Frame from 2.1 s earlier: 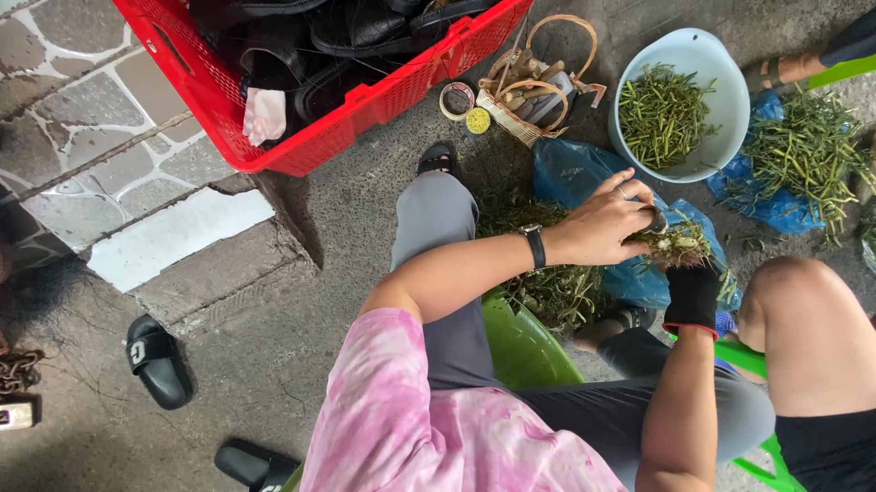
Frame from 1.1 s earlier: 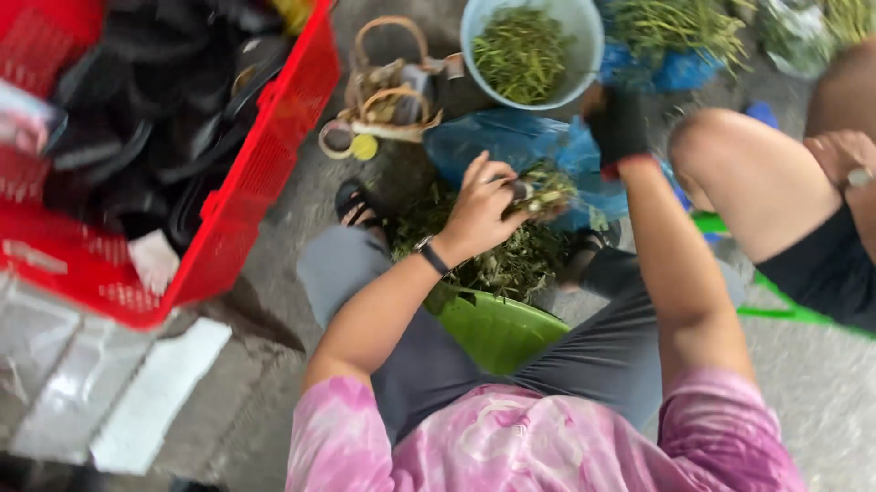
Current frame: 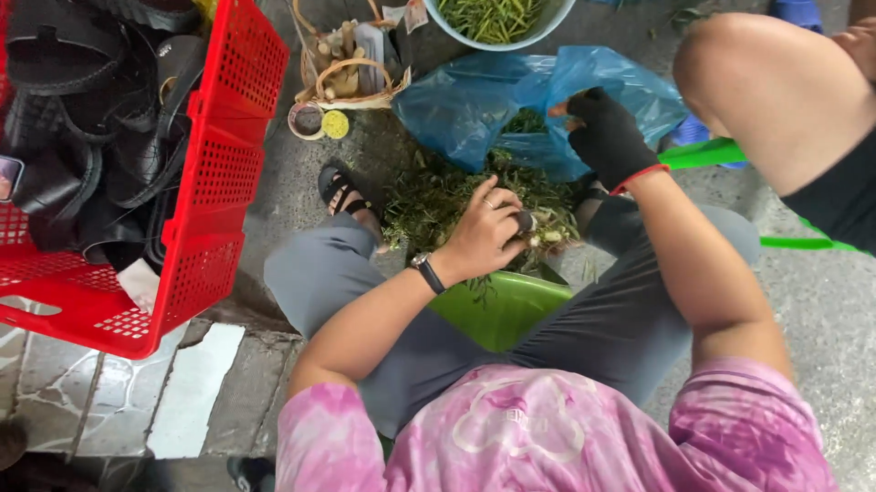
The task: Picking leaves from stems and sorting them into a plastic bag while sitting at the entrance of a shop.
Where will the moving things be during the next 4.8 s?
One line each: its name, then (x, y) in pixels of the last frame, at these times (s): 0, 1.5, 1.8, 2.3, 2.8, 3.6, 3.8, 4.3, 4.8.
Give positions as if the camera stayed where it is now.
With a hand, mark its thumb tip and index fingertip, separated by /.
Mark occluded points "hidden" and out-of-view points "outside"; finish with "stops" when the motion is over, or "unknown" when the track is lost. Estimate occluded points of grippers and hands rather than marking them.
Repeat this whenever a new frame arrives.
leafy green stem bunch with roots: (545, 230) (490, 201) (529, 189) (528, 184) (524, 183) (520, 135) (520, 129) (543, 144) (541, 153)
left hand: (532, 241)/(522, 228) (485, 158)/(482, 141) (495, 172)/(498, 165) (515, 211)/(506, 146) (499, 197)/(496, 179) (503, 174)/(464, 169) (504, 172)/(468, 164) (518, 192)/(488, 176) (512, 200)/(482, 186)
right hand: (565, 129)/(564, 108) (553, 187)/(558, 173) (555, 219)/(561, 194) (569, 198)/(569, 189) (571, 184)/(569, 174) (590, 145)/(584, 148) (552, 183)/(553, 163) (555, 168)/(561, 164) (565, 185)/(556, 172)

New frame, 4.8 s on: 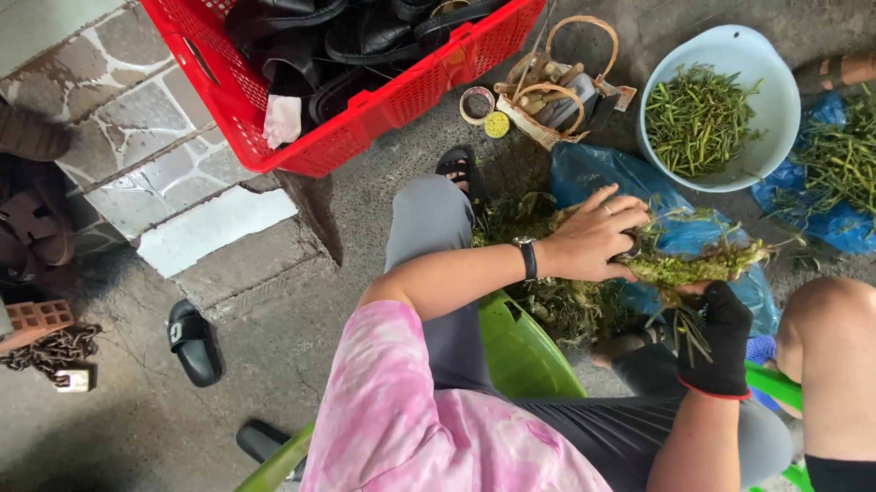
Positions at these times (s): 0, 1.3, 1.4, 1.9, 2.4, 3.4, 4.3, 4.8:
leafy green stem bunch with roots: (687, 267) (678, 276) (674, 274) (672, 275) (674, 260) (675, 235) (642, 266) (665, 249)
left hand: (634, 283)/(616, 254) (625, 285)/(608, 264) (626, 283)/(605, 261) (621, 280)/(609, 255) (624, 272)/(608, 248) (627, 254)/(607, 230) (603, 272)/(595, 248) (618, 265)/(611, 243)
right hand: (680, 305)/(683, 290) (689, 318)/(703, 313) (689, 312)/(699, 308) (689, 314)/(692, 311) (691, 301)/(691, 290) (714, 311)/(716, 303) (649, 297)/(645, 291) (644, 269)/(645, 262)

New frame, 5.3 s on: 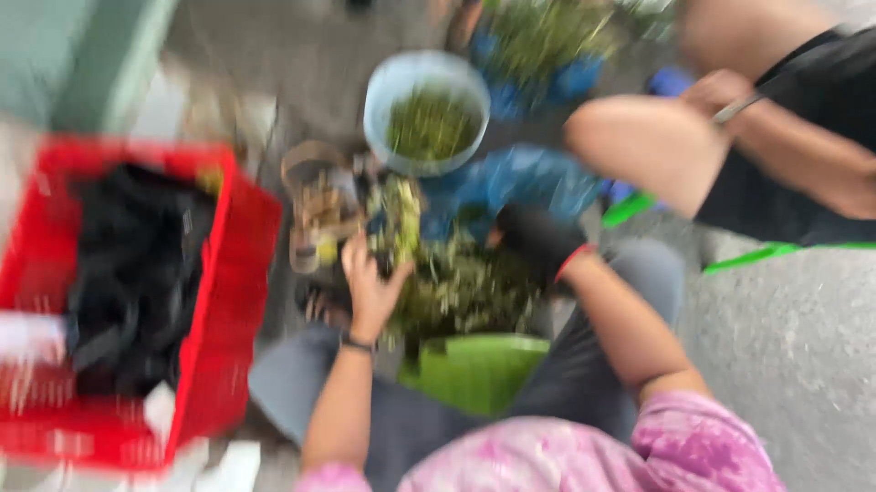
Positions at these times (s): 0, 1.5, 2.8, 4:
leafy green stem bunch with roots: (401, 225) (427, 230) (422, 222) (416, 221)
left hand: (410, 264)/(383, 262) (424, 260)/(412, 256) (416, 260)/(407, 257) (415, 258)/(404, 250)
right hand: (513, 228)/(516, 216) (461, 259)/(460, 245) (467, 235)/(478, 232) (464, 245)/(470, 230)

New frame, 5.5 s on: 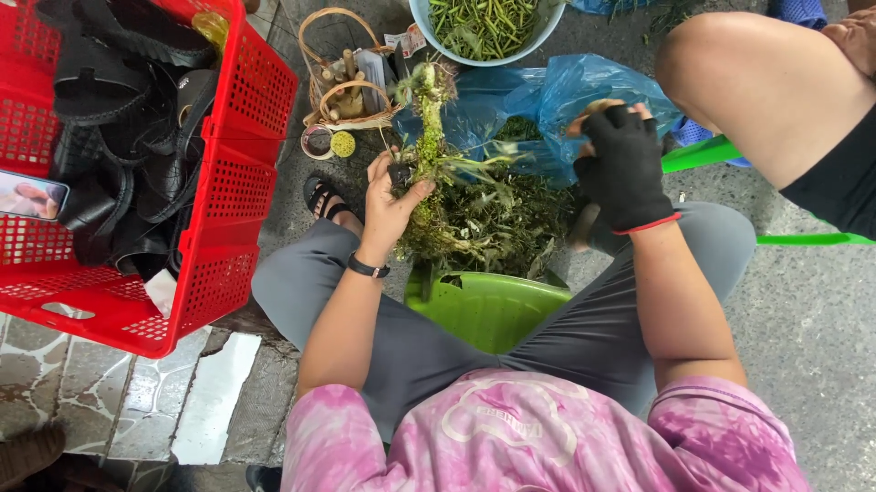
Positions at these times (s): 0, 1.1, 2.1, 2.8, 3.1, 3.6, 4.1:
leafy green stem bunch with roots: (431, 141) (458, 150) (433, 125) (479, 151) (493, 169) (492, 171) (487, 178)
left hand: (428, 183)/(418, 175) (449, 193)/(431, 188) (430, 167)/(409, 174) (467, 194)/(446, 188) (476, 205)/(452, 200) (478, 203)/(454, 201) (473, 202)/(443, 205)
right hand: (576, 147)/(579, 135) (522, 192)/(494, 175) (527, 125)/(529, 128) (477, 178)/(488, 165) (473, 188)/(487, 199) (504, 150)/(518, 158) (527, 159)/(540, 159)

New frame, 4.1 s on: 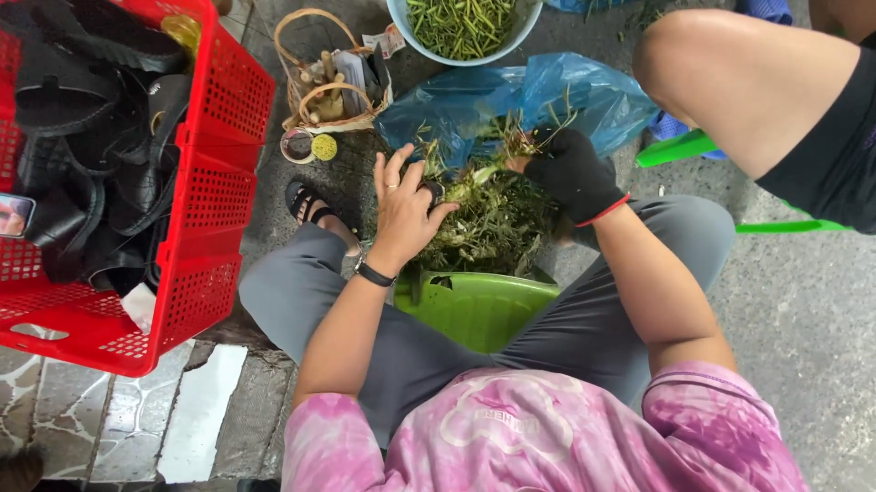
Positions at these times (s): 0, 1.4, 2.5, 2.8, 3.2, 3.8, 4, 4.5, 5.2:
leafy green stem bunch with roots: (472, 178) (459, 195) (454, 186) (459, 186) (464, 190) (460, 190) (458, 193) (459, 189) (425, 165)
left hand: (460, 202)/(430, 207) (464, 211)/(441, 206) (458, 204)/(432, 204) (462, 205)/(434, 205) (463, 209)/(438, 205) (461, 207)/(436, 204) (463, 210)/(438, 208) (460, 205)/(436, 207) (432, 182)/(405, 190)
right hand: (511, 158)/(525, 157) (476, 195)/(476, 180) (538, 123)/(542, 115) (512, 155)/(506, 139) (500, 162)/(495, 150) (497, 169)/(495, 159) (489, 171)/(498, 173) (500, 188)/(501, 184) (492, 204)/(488, 188)

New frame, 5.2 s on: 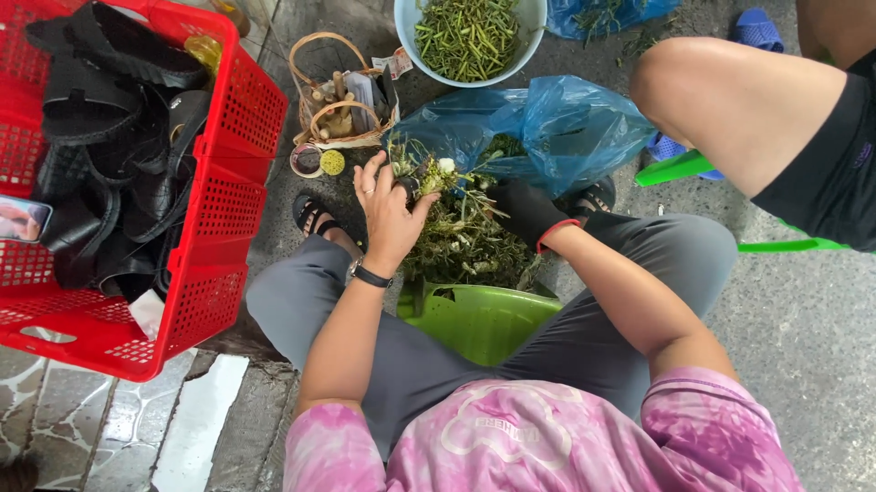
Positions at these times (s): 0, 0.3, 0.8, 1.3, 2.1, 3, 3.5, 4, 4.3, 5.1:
leafy green stem bunch with roots: (430, 178) (428, 176) (429, 175) (454, 188) (459, 178) (450, 192) (466, 194) (474, 195) (482, 207) (483, 203)
left hand: (436, 194)/(410, 201) (434, 192)/(407, 199) (438, 191)/(403, 208) (460, 205)/(434, 205) (456, 208)/(435, 190) (453, 211)/(442, 193) (464, 223)/(462, 215) (476, 222)/(453, 216) (470, 227)/(442, 233) (466, 225)/(444, 233)
right hand: (493, 217)/(489, 202) (489, 195)/(493, 182) (539, 125)/(552, 73) (472, 194)/(481, 168) (493, 161)/(498, 156) (471, 210)/(474, 192) (455, 215)/(479, 206) (470, 205)/(473, 200) (502, 181)/(505, 168) (541, 145)/(543, 136)

